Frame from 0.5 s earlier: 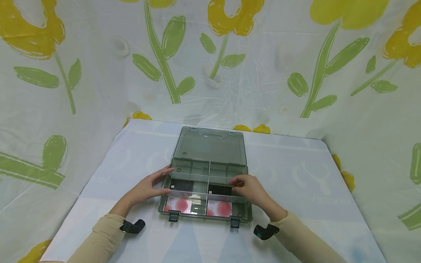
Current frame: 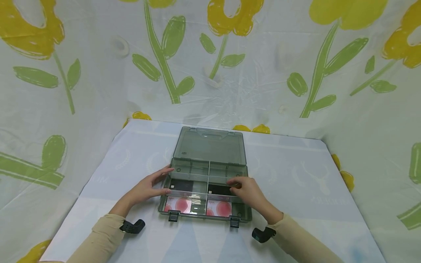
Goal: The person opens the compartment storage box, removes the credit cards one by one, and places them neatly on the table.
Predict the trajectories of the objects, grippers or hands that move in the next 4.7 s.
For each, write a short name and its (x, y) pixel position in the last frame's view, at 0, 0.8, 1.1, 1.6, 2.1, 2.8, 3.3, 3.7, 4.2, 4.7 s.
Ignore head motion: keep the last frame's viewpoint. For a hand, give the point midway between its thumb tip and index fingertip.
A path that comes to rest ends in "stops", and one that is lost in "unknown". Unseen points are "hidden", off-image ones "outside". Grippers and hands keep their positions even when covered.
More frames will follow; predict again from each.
black credit card: (220, 190) (220, 189) (221, 188) (223, 186) (222, 187) (228, 184) (238, 181) (249, 179) (264, 175) (267, 178)
right hand: (227, 188) (227, 188) (228, 185) (230, 183) (228, 185) (234, 182) (244, 178) (256, 175) (270, 171) (272, 173)

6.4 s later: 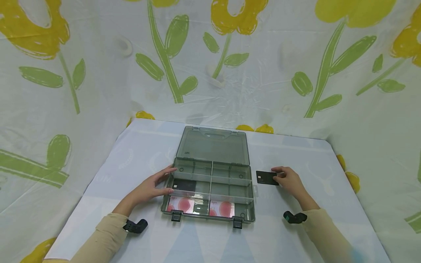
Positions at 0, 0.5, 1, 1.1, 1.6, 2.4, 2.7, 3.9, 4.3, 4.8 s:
right hand: (273, 175) (274, 175) (275, 174) (275, 174) (272, 175) (261, 180) (255, 184) (237, 201) (233, 204) (232, 206)

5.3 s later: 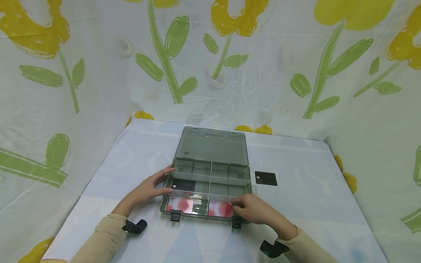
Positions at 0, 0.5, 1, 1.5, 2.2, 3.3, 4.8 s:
right hand: (230, 209) (229, 210) (230, 208) (231, 207) (232, 204) (223, 201) (225, 202)

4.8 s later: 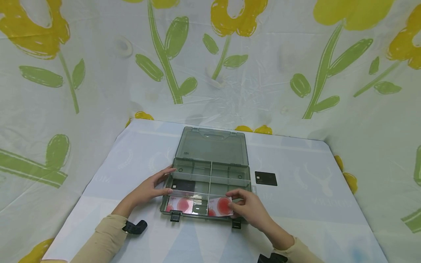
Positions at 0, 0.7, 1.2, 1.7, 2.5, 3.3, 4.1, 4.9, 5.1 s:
red and white credit card: (220, 207) (228, 203) (235, 201) (247, 194) (264, 189) (271, 193) stops
right hand: (225, 202) (235, 198) (242, 195) (254, 190) (271, 185) (277, 189) (274, 192) stops

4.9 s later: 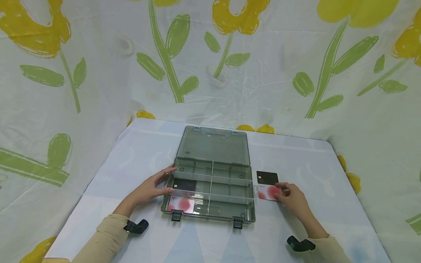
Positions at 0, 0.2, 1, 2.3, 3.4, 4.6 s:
right hand: (275, 192) (275, 192) (277, 191) (272, 187) (245, 178) (216, 177)

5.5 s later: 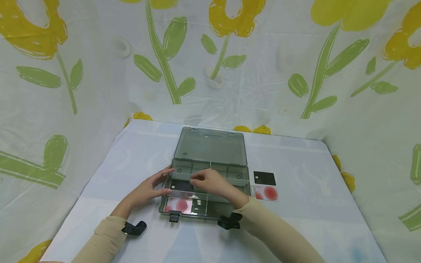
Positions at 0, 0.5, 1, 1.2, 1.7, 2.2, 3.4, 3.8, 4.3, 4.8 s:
right hand: (188, 181) (185, 185) (184, 189) (183, 184) (184, 183) (185, 185) (185, 182) (183, 180) (180, 178) (180, 178)

